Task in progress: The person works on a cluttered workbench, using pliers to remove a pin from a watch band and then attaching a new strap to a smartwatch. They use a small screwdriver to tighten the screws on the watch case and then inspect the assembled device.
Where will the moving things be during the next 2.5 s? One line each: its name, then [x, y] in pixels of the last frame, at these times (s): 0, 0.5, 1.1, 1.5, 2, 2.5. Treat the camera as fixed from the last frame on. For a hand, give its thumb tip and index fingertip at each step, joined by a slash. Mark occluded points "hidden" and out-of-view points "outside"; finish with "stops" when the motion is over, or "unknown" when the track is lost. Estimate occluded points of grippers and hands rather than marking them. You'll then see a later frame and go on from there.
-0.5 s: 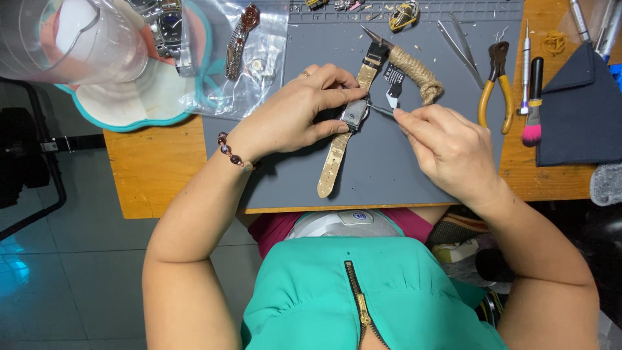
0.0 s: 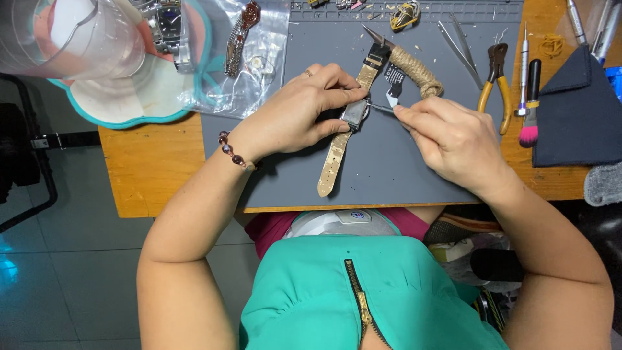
rectangular wristwatch with leather strap: [354, 115] [356, 112] [350, 62] [416, 63] [385, 33] [373, 23]
slim dark metal screwdriver tool: [392, 112] [403, 108] [583, 32] [569, 67] stops
left hand: [348, 128]/[368, 94] [350, 125]/[369, 92] [359, 84]/[328, 91] [433, 97]/[406, 84] [385, 59]/outside [360, 40]/outside
right hand: [415, 116]/[397, 112] [415, 116]/[406, 104] [569, 32]/[583, 32] [438, 12]/[427, 52] [415, 34]/[412, 29] [415, 28]/[411, 24]

